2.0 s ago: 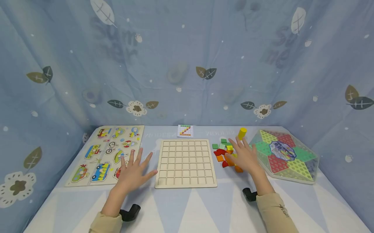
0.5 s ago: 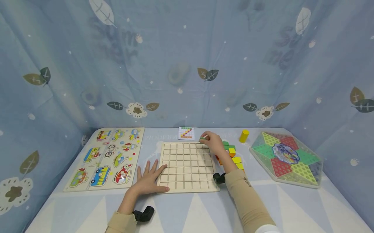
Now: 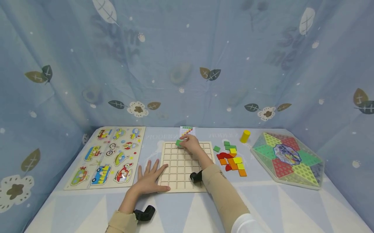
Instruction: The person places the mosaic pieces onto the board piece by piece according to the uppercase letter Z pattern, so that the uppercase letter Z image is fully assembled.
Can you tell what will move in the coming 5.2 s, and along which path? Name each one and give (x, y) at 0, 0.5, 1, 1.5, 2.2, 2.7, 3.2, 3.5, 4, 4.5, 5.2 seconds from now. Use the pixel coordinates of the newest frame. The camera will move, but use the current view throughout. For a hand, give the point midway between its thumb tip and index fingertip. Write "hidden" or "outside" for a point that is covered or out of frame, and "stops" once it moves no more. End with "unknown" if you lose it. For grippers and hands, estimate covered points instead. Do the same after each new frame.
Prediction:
green square tile: (217, 149) (217, 149) (217, 149) (217, 149) (216, 148) (217, 145) (203, 138) (191, 138) (182, 145) stops
right hand: (177, 141) (173, 144) (174, 142) (197, 136) (212, 148) (214, 144) (200, 138) (188, 138) (180, 143) (179, 145) (196, 137)

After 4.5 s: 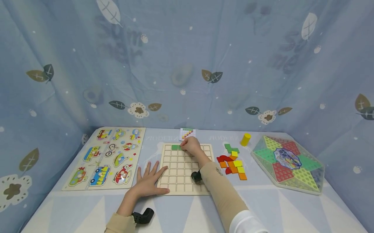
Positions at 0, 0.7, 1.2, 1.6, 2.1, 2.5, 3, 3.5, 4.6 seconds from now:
green square tile: (227, 146) (227, 146) (225, 145) (224, 144) (222, 144) (212, 143) (200, 144) (188, 147) (188, 147)
right hand: (179, 147) (197, 139) (217, 141) (222, 145) (220, 144) (211, 141) (199, 142) (188, 145) (209, 144)

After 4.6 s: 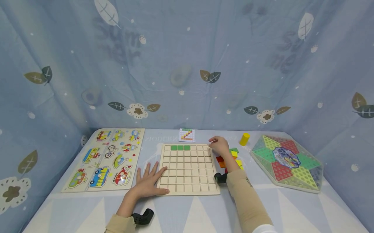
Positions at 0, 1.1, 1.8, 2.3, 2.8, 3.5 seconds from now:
green square tile: hidden hidden (215, 145) (195, 146) stops
right hand: (208, 144) (225, 149) (213, 144) (195, 144) (191, 147) (195, 144)

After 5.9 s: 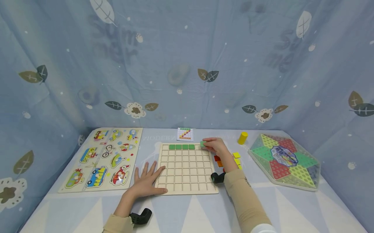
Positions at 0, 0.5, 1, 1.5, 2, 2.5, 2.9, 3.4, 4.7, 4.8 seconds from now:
red quarter-circle tile: hidden hidden hidden hidden (221, 155) (221, 155) (220, 154) (207, 150) (198, 152) (198, 152)
right hand: (202, 142) (197, 146) (199, 146) (206, 143) (218, 148) (217, 154) (216, 155) (205, 148) (199, 148) (200, 148)

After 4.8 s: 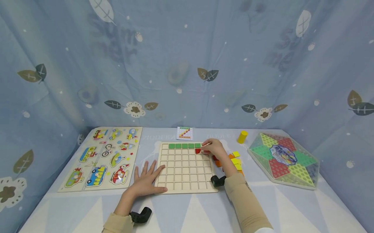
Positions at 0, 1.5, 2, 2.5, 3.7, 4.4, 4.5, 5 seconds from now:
yellow square tile: (234, 161) (232, 160) (231, 157) (226, 151) (192, 151) stops
right hand: (200, 147) (230, 159) (227, 157) (223, 152) (190, 148) (198, 146) (202, 146) (212, 152)

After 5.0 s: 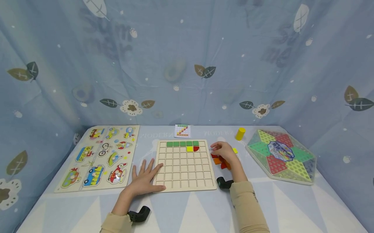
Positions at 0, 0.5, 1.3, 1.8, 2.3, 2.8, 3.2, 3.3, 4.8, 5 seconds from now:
red quarter-circle tile: (214, 155) (213, 154) (194, 154) (189, 154) stops
yellow square tile: (235, 151) (235, 151) (235, 151) (235, 151) (235, 151) (235, 151) hidden hidden (203, 147) (194, 148)
right hand: (210, 150) (209, 154) (193, 151) (188, 153) (189, 153) (201, 148) (220, 146) (222, 147) (200, 145) (191, 147)

